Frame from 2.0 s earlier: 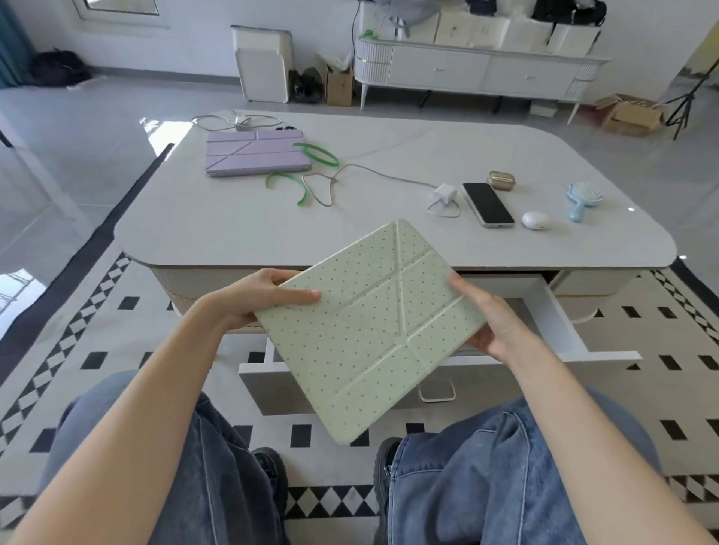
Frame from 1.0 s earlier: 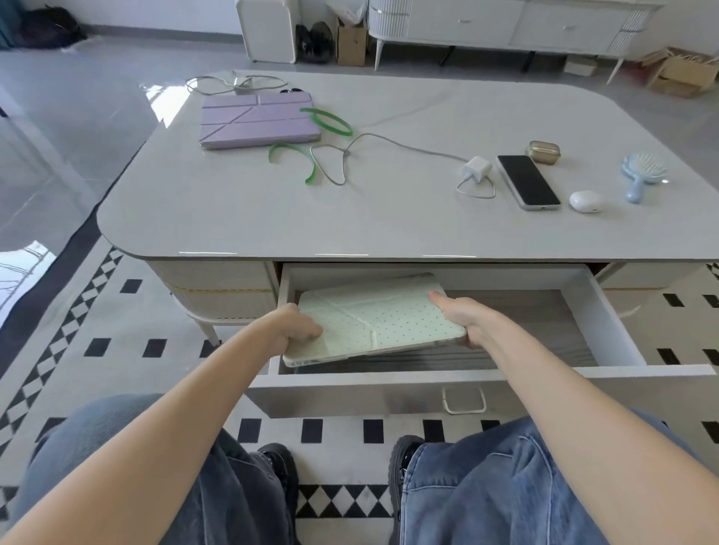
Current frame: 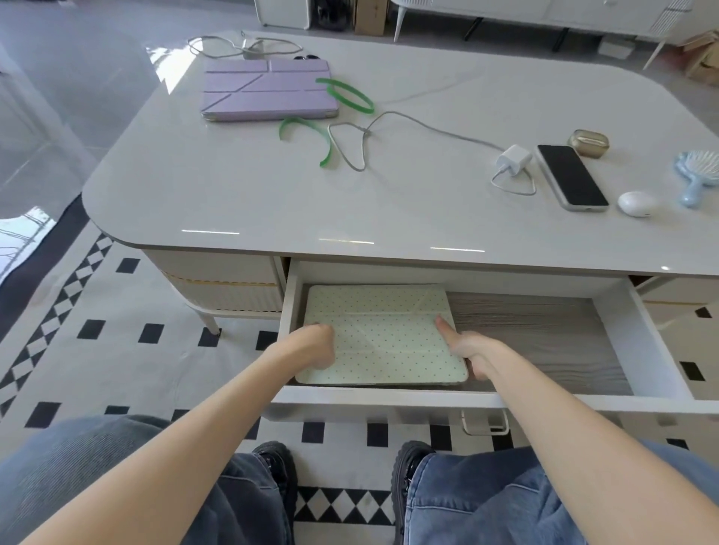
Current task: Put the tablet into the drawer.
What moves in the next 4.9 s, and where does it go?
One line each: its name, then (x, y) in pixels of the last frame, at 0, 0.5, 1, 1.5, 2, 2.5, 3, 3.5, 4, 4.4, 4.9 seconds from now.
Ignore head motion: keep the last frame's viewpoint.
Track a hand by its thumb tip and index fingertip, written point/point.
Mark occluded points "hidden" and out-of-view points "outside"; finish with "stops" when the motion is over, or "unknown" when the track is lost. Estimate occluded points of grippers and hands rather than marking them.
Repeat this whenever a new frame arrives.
tablet in pale green dotted case: (382, 335) (371, 339) stops
tablet in purple case: (270, 90) (270, 90) (270, 90) (270, 90) (270, 90) (268, 88) (254, 88) (252, 79) (267, 86) (303, 176) (367, 327)
left hand: (312, 347)/(323, 344) (303, 355)/(323, 352) (295, 309)/(332, 295) (239, 225)/(256, 206) (231, 157)/(218, 137) (222, 103)/(197, 107) (194, 91)/(201, 107) (191, 99)/(192, 95) (185, 108)/(188, 108) (200, 144)/(217, 166) (251, 254)/(270, 276)
right hand: (432, 310)/(455, 339) (426, 328)/(440, 336) (442, 348)/(447, 354) (396, 242)/(385, 237) (326, 109)/(313, 105) (317, 115)/(334, 109) (309, 98)/(310, 97) (310, 83)/(315, 94) (362, 108)/(350, 108) (436, 196)/(427, 192) (464, 280)/(438, 296)

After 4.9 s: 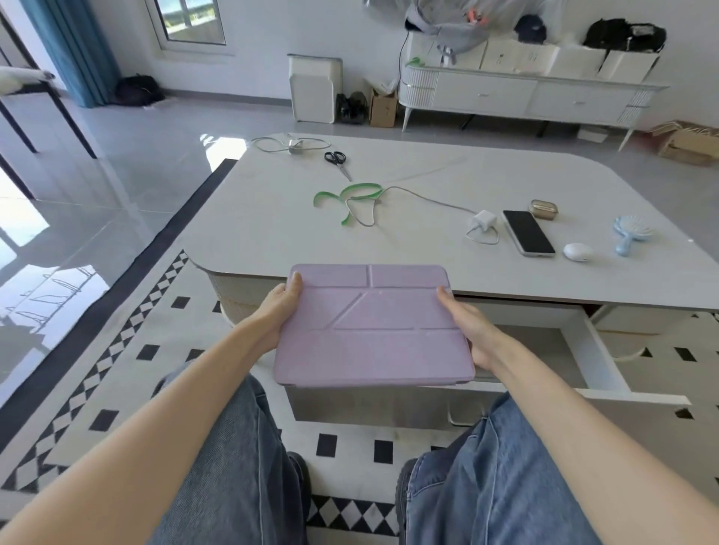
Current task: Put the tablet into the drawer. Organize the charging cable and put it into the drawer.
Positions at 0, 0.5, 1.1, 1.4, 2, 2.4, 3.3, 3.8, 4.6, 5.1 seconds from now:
tablet in purple case: (372, 324) (401, 343) (405, 342) (400, 344) (377, 356) (376, 359) (376, 345) stops
left hand: (300, 273)/(309, 290) (336, 337)/(331, 340) (340, 322)/(333, 317) (338, 315)/(331, 307) (346, 307)/(337, 302) (346, 304)/(339, 300) (296, 250)/(307, 244) (288, 160)/(301, 151) (296, 165)/(306, 156) (332, 142)/(335, 116)
right hand: (434, 290)/(419, 303) (456, 322)/(448, 339) (448, 306)/(465, 320) (439, 306)/(449, 319) (422, 337)/(438, 340) (426, 353)/(434, 347) (405, 263)/(394, 265) (374, 214)/(365, 213) (381, 202)/(375, 203) (421, 76)/(417, 69)

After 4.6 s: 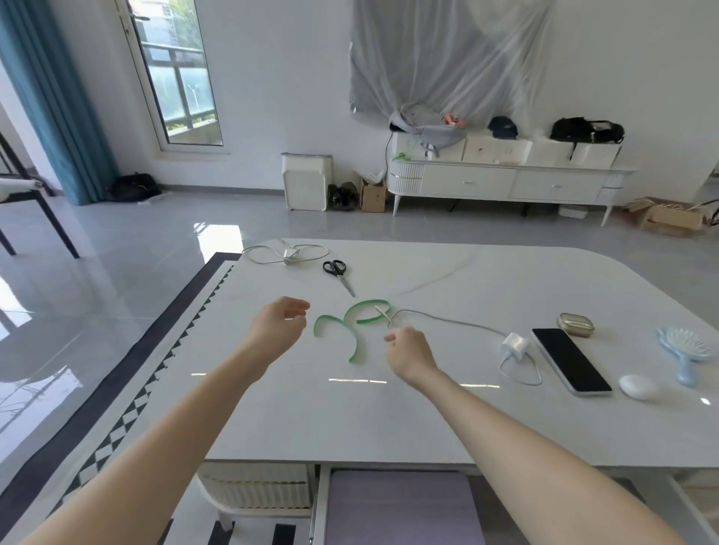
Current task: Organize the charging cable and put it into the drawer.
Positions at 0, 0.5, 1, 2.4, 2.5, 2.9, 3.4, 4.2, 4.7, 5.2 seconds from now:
white charger with cable: (445, 319) (460, 338) (435, 361) (404, 413) (404, 415) (404, 412) (418, 429) (416, 483) (417, 459) (431, 479)
left hand: (296, 317)/(309, 304) (348, 313)/(348, 276) (469, 406)/(436, 338) (390, 350)/(413, 352) (386, 353)/(407, 356) (368, 358)/(387, 355) (337, 456)/(365, 441) (381, 539)/outside (353, 505)/(365, 521) (408, 544)/outside
right hand: (399, 343)/(390, 340) (460, 241)/(454, 233) (526, 210)/(527, 205) (473, 416)/(458, 384) (469, 410)/(456, 382) (481, 424)/(465, 397) (479, 493)/(480, 477) outside/(450, 539) (472, 527)/(458, 514) (452, 537)/(436, 523)

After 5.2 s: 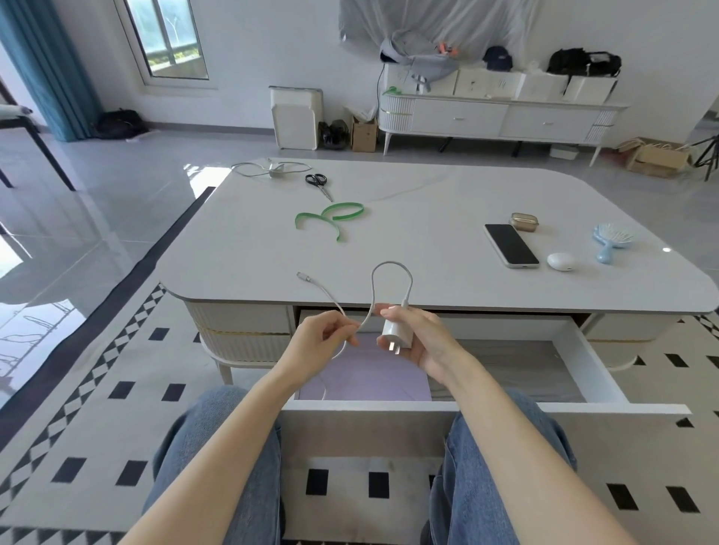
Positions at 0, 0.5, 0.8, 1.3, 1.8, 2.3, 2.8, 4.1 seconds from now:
white charger with cable: (380, 309) (395, 313) (419, 310) (396, 332) (367, 349) (363, 343) (406, 297) (388, 321)
left hand: (352, 326)/(358, 333) (355, 327)/(363, 335) (346, 338)/(362, 350) (323, 328)/(328, 333) (333, 317)/(344, 317) (342, 312)/(350, 315) (309, 299)/(328, 300) (364, 347)/(358, 369)
right hand: (381, 314)/(373, 313) (393, 306)/(394, 310) (426, 289)/(429, 295) (399, 343)/(404, 343) (366, 369)/(374, 353) (377, 361)/(374, 356) (406, 313)/(418, 306) (376, 317)/(377, 309)

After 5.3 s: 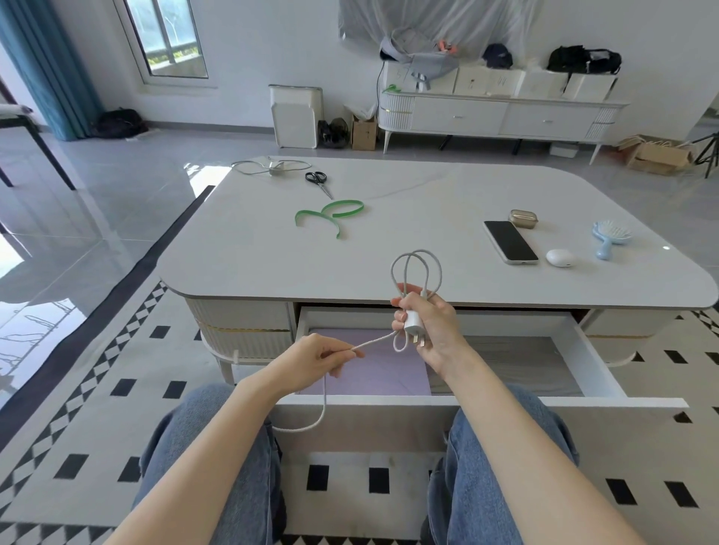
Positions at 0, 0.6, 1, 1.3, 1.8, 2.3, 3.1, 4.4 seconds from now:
white charger with cable: (412, 309) (406, 335) (370, 353) (360, 356) (359, 344) (366, 331) (394, 317) (365, 345)
left hand: (352, 351)/(364, 354) (307, 319)/(307, 325) (331, 313)/(335, 316) (331, 306)/(336, 307) (332, 301)/(336, 305) (332, 301)/(337, 300) (346, 321)/(349, 316) (339, 322)/(349, 319)
right hand: (394, 307)/(395, 291) (399, 348)/(396, 335) (374, 377)/(363, 369) (362, 382)/(349, 372) (363, 370)/(358, 360) (380, 357)/(371, 311) (376, 310)/(382, 307) (373, 372)/(364, 353)

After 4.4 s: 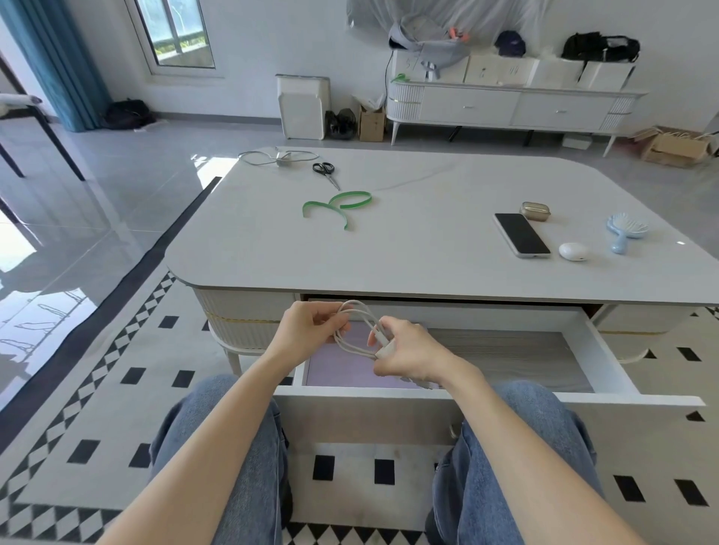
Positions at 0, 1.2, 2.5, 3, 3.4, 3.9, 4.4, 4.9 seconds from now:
white charger with cable: (373, 337) (374, 348) (371, 328) (329, 246) (284, 216) (296, 212) (299, 214) (339, 250)
green cable tie strap: (328, 207) (328, 207) (328, 207) (328, 207) (328, 207) (330, 204) (329, 228) (341, 287)
left hand: (347, 314)/(357, 311) (336, 314)/(355, 303) (346, 338)/(336, 344) (315, 274)/(314, 291) (286, 238)/(291, 252) (293, 228)/(297, 241) (296, 232)/(300, 244) (328, 270)/(341, 274)
right hand: (382, 364)/(372, 345) (374, 373)/(367, 358) (375, 345)/(374, 319) (386, 291)/(386, 262) (365, 263)/(357, 246) (343, 237)/(342, 219) (361, 253)/(357, 258) (363, 294)/(363, 290)

